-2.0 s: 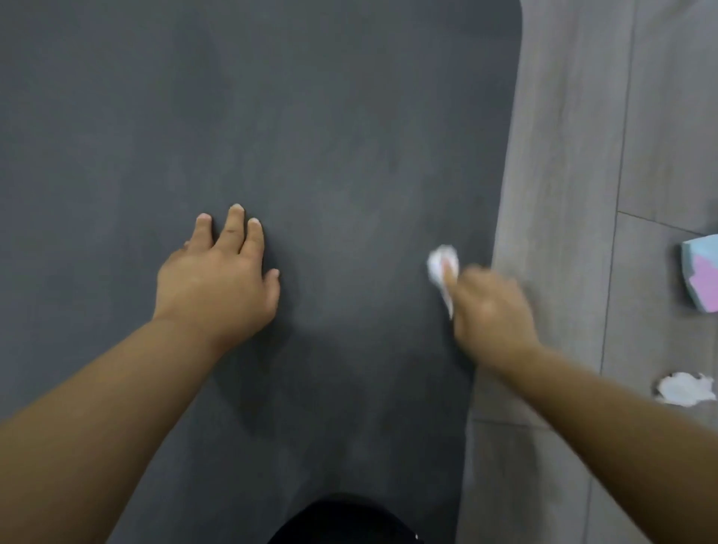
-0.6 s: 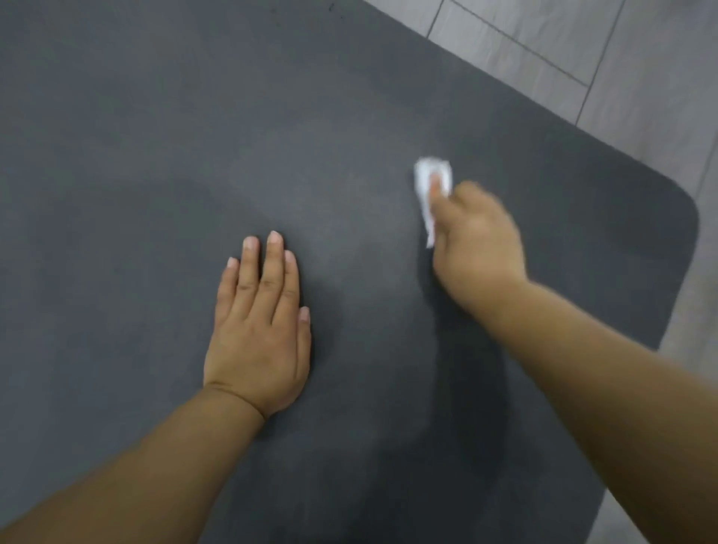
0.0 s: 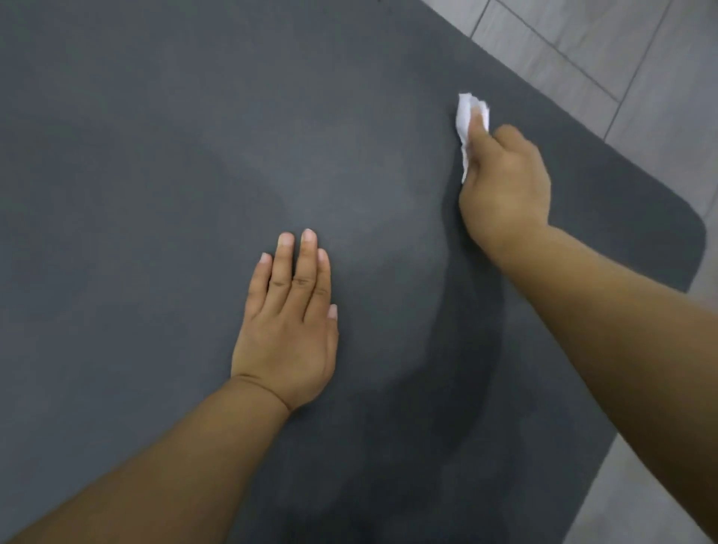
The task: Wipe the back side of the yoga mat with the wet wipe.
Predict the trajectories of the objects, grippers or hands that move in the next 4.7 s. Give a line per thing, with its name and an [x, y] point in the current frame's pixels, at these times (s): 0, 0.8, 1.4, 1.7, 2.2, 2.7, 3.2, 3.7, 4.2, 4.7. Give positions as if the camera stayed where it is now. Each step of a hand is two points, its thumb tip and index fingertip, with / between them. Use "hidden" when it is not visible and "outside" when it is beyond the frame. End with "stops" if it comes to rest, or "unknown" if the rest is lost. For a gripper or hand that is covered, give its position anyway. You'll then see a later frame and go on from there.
folded white wet wipe: [471, 121] [403, 217] [425, 276] [603, 159] [627, 151] [648, 192] [599, 255] [570, 249] [640, 224] [596, 309]
left hand: [330, 298]/[312, 241] [326, 291]/[309, 239] [327, 291]/[301, 245] [453, 277]/[433, 218] [439, 278]/[417, 228] [462, 271]/[445, 218] [513, 277]/[489, 225] [511, 272]/[500, 220] stops
right hand: [484, 160]/[482, 107] [435, 242]/[406, 206] [458, 300]/[433, 265] [589, 197]/[616, 151] [622, 186]/[640, 147] [648, 223]/[669, 176] [611, 280]/[605, 256] [595, 277]/[580, 240] [643, 254]/[643, 222] [606, 339]/[597, 305]

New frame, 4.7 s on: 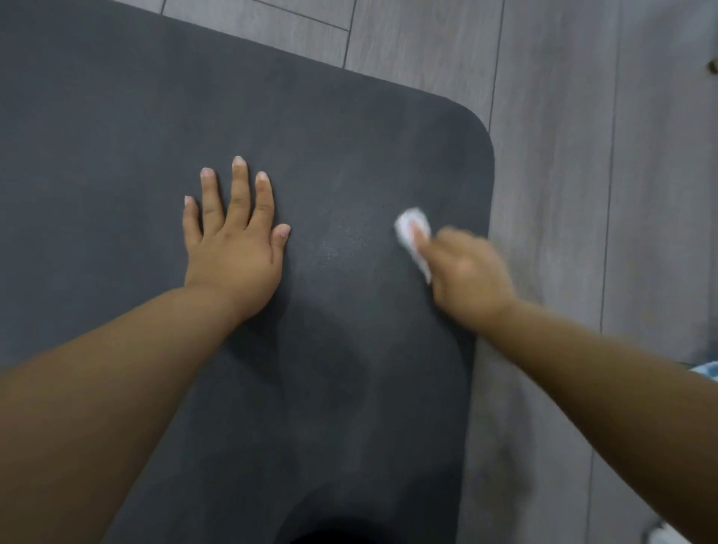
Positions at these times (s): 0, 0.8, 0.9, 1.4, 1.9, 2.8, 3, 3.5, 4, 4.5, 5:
folded white wet wipe: [413, 232] [474, 245] [453, 298] [407, 264] [353, 256] [347, 249] [342, 250] [342, 243] [342, 245] [536, 292] hidden
left hand: [280, 220]/[257, 168] [312, 295]/[297, 238] [312, 293]/[299, 236] [309, 299]/[300, 241] [235, 344]/[191, 249] [229, 357]/[203, 260] [224, 364]/[201, 265] [226, 356]/[194, 261] [223, 355]/[189, 250] outside unknown
right hand: [432, 259]/[415, 228] [476, 278]/[481, 228] [463, 336]/[455, 288] [416, 299]/[413, 251] [348, 293]/[357, 234] [337, 292]/[343, 218] [331, 295]/[335, 217] [330, 292]/[329, 211] [342, 292]/[321, 229] [598, 317]/[492, 264] unknown

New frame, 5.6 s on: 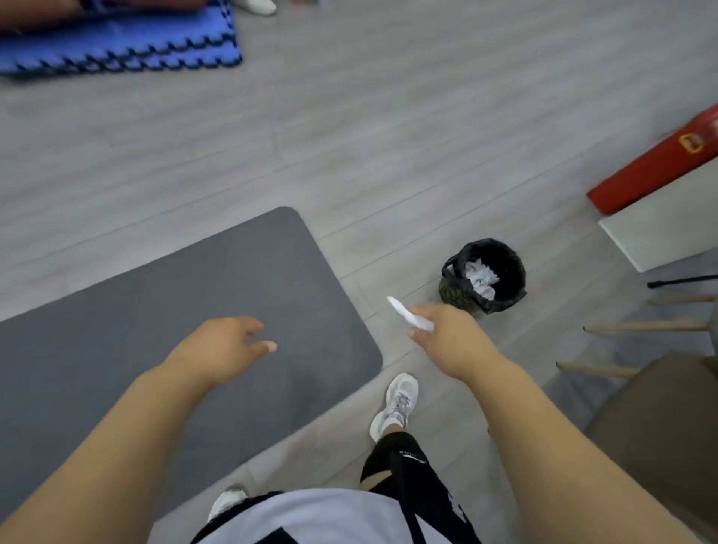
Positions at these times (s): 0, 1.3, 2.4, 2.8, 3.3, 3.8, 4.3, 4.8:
folded white wet wipe: [409, 315] outside outside outside outside [87, 112] [151, 205] [229, 254]
left hand: [275, 341]/[261, 324] outside/[310, 8] outside/[175, 7] [148, 9]/[153, 36] [164, 31]/[175, 46] [188, 96]/[200, 106] [199, 167]/[205, 173] [266, 225]/[273, 230]
right hand: [412, 328]/[401, 317] outside outside outside outside [78, 108]/[80, 115] [142, 206]/[146, 208] [228, 253]/[233, 262]

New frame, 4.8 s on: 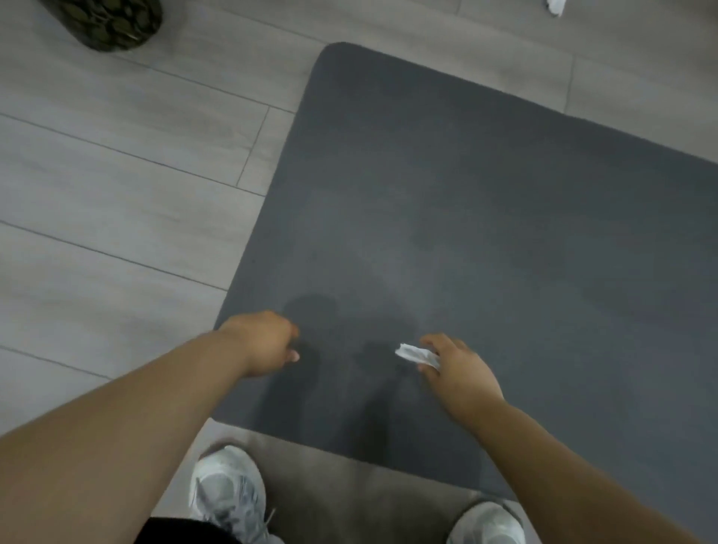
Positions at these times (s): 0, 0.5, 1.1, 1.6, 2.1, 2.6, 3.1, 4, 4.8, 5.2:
folded white wet wipe: [417, 356] [357, 229] [292, 191] [276, 191] [218, 380] [236, 261] [252, 318] [302, 260] [292, 411] [409, 192]
left hand: [300, 352]/[293, 339] [285, 298]/[283, 241] [273, 283]/[272, 242] [211, 298]/[216, 284] [188, 323]/[196, 295] [175, 326]/[187, 306] [211, 305]/[214, 289] [247, 289]/[247, 269] [269, 301]/[268, 282] [277, 299]/[287, 271]
right hand: [422, 357]/[422, 334] [364, 235]/[368, 235] [297, 195]/[298, 194] [285, 194]/[293, 199] [238, 382]/[233, 379] [245, 266]/[235, 258] [252, 320]/[269, 317] [315, 268]/[313, 267] [311, 405]/[317, 408] [415, 201]/[416, 193]

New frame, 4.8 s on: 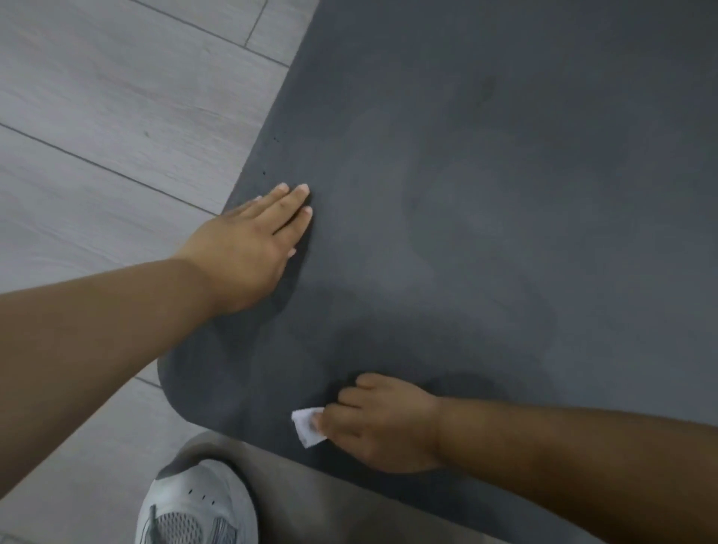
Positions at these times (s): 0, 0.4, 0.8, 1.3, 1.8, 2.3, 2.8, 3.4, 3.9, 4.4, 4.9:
folded white wet wipe: [310, 426] [542, 81] [378, 357] [533, 151] [449, 342] [535, 212] [520, 304] [682, 201] [530, 419] [678, 270] [626, 361]
left hand: [286, 244]/[287, 214] [300, 243]/[319, 199] [291, 249]/[305, 208] [369, 272]/[375, 224] [377, 277]/[370, 238] [421, 274]/[420, 229] [427, 280]/[419, 230] [483, 306]/[481, 261] [484, 311]/[489, 263] [544, 321]/[552, 277] [540, 327]/[539, 278]
right hand: [342, 422]/[349, 424] [553, 98]/[551, 87] [401, 367]/[398, 368] [547, 163]/[546, 154] [471, 344]/[455, 350] [546, 224]/[532, 224] [545, 330]/[524, 306] [697, 219]/[687, 202] [562, 435]/[526, 414] [696, 284]/[674, 271] [653, 392]/[622, 363]

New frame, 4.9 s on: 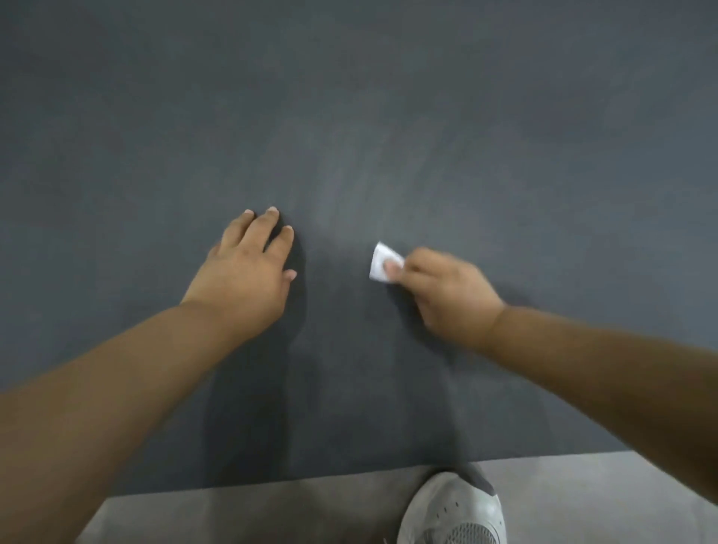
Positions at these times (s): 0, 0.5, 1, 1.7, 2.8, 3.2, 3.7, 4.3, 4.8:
folded white wet wipe: [386, 264] [420, 224] [452, 228] [560, 126] [657, 207] [496, 354] outside outside [568, 316]
left hand: [290, 267]/[281, 221] [335, 260]/[332, 222] [344, 257]/[341, 210] [390, 266]/[392, 203] [462, 278]/[468, 221] [510, 301]/[530, 213] [505, 305]/[525, 220] [505, 306]/[521, 217] [530, 243]/[538, 200]
right hand: [413, 280]/[389, 266] [443, 240]/[423, 230] [470, 242]/[452, 231] [577, 141]/[571, 131] [663, 227]/[654, 224] [517, 376]/[502, 351] [713, 403]/[707, 408] outside [590, 339]/[576, 342]

